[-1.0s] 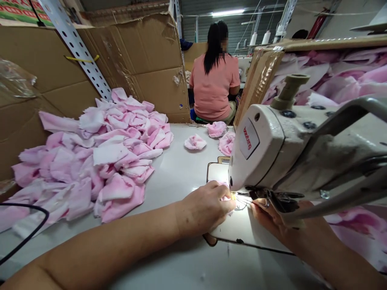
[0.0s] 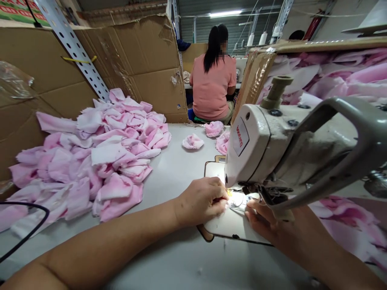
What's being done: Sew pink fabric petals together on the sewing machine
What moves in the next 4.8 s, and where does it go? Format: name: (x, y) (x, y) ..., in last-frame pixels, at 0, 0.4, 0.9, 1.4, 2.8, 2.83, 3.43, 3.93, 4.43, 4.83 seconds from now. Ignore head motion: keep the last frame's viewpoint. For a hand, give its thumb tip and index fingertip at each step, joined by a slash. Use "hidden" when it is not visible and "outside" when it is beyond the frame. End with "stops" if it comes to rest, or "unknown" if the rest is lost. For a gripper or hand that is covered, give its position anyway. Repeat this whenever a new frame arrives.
metal tweezers: (243, 209) (238, 212) (240, 209) (243, 203) (242, 197) (242, 197) (244, 195) (276, 199) outside outside
pink fabric flower: (221, 198) (220, 203) (222, 194) (225, 195) (216, 184) (216, 183) (217, 182) (217, 189) (218, 185) (221, 184)
left hand: (224, 201)/(222, 207) (222, 200)/(228, 205) (228, 204)/(221, 207) (229, 205)/(224, 211) (227, 205)/(222, 212) (227, 205)/(222, 211) (228, 202)/(227, 205) (225, 203)/(220, 202) (228, 198)/(227, 194) (233, 198)/(232, 197)
right hand: (254, 209)/(251, 213) (246, 215)/(250, 224) (252, 208)/(254, 220) (253, 207)/(257, 218) (252, 201)/(251, 208) (252, 201)/(251, 207) (253, 200)/(257, 205) (288, 206)/(290, 212) outside outside

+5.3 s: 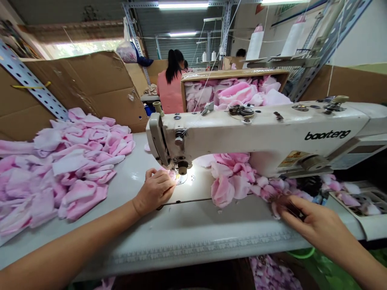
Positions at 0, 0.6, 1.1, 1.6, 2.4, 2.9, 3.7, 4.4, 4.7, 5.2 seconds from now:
metal tweezers: (291, 209) (207, 224) (178, 222) (174, 227) (150, 281) (187, 232) (169, 228) (194, 232) (196, 219) (189, 212)
small pale pink folded petal: (276, 209) (192, 226) (158, 226) (159, 228) (152, 238) (148, 224) (155, 215) (182, 199) (185, 187) (178, 188)
left hand: (174, 185)/(176, 186) (168, 231)/(178, 219) (153, 229)/(160, 228) (152, 231)/(160, 233) (151, 245)/(151, 251) (147, 227)/(148, 230) (148, 220)/(152, 225) (167, 196)/(170, 192) (172, 192)/(171, 195) (175, 185)/(170, 187)
right hand: (280, 209)/(278, 209) (200, 226)/(195, 228) (164, 225)/(164, 221) (159, 235)/(164, 236) (166, 260)/(147, 250) (179, 240)/(178, 235) (165, 243)/(168, 238) (181, 213)/(187, 224) (184, 198)/(190, 208) (180, 192)/(182, 201)

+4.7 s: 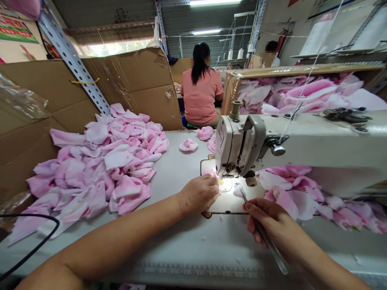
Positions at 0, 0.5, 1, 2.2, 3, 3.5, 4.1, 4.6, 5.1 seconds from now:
metal tweezers: (262, 230) (249, 220) (243, 217) (232, 217) (229, 219) (235, 220) (250, 217) (231, 196) (233, 198)
small pale pink folded petal: (239, 191) (229, 190) (228, 187) (222, 189) hidden hidden hidden hidden hidden
left hand: (221, 194)/(218, 197) (220, 186)/(216, 188) (221, 184)/(219, 189) (220, 191)/(218, 193) (222, 191)/(219, 194) (222, 192)/(221, 196) (222, 193)/(222, 196) (221, 194)/(219, 198) (220, 195)/(221, 194)
right hand: (243, 203)/(247, 215) (233, 195)/(237, 205) (230, 197)/(231, 207) (223, 196)/(224, 207) (220, 198)/(220, 205) (223, 200)/(224, 210) (231, 200)/(236, 207) (231, 199)/(236, 208) (240, 199)/(237, 207)

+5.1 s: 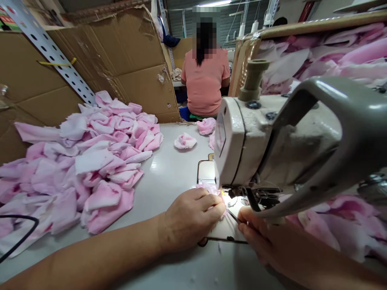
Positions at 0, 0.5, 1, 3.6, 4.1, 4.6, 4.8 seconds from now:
metal tweezers: (237, 219) (242, 213) (239, 208) (241, 198) (244, 199) stops
left hand: (220, 214)/(222, 210) (219, 216)/(225, 214) (221, 214)/(225, 213) (215, 213)/(228, 209) (215, 208)/(220, 210) (218, 207)/(217, 213) (218, 207)/(213, 217)
right hand: (247, 222)/(243, 233) (261, 209)/(255, 215) (259, 214)/(258, 225) (261, 206)/(258, 204) (267, 204)/(253, 205) (258, 202)/(252, 203) (259, 205)/(257, 212)

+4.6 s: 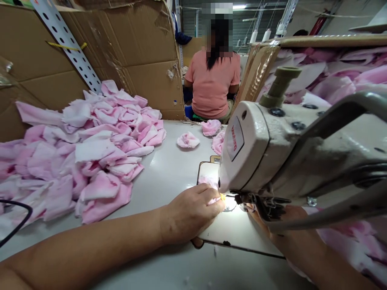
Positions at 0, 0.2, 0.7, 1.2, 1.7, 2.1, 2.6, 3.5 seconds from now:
pink fabric flower: (210, 191) (211, 191) (209, 193) (210, 193) (209, 186) (209, 187) (208, 187) (207, 184)
left hand: (217, 210)/(215, 216) (218, 209)/(212, 219) (217, 216)/(221, 220) (215, 216)/(223, 216) (213, 212)/(213, 217) (212, 215)/(224, 210) (214, 210)/(218, 215) (216, 205)/(220, 207)
right hand: (256, 208)/(250, 209) (257, 211)/(255, 218) (261, 218)/(255, 224) (256, 217)/(260, 234) (253, 207)/(245, 215) (259, 216)/(252, 220) (259, 219)/(247, 215) (256, 219)/(247, 209)

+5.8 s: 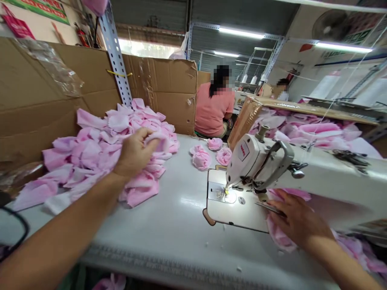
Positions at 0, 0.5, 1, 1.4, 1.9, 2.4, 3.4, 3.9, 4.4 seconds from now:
metal tweezers: (272, 209) (261, 229) (256, 233) (271, 223) (237, 261) (249, 247) hidden hidden (227, 225)
folded pink fabric petal: (158, 142) (206, 197) (201, 183) stops
round pink fabric petal: (279, 232) (242, 220) (230, 225) (225, 213) (229, 218) (229, 215) (232, 198) (230, 201) (223, 193)
round pink fabric petal: hidden (264, 243) (264, 244) (273, 247) (281, 218) stops
left hand: (159, 140)/(159, 139) (206, 182)/(212, 177) (222, 223)/(229, 224) (219, 216)/(223, 222) (227, 224)/(226, 228) (222, 224)/(219, 225) (222, 201)/(227, 205) unknown
right hand: (275, 212)/(271, 202) (257, 233)/(244, 221) (249, 223)/(238, 213) (265, 217)/(257, 204) (242, 235)/(233, 222) (240, 236)/(235, 219) (233, 210)/(228, 208) (230, 214)/(225, 208) (231, 219)/(226, 210)

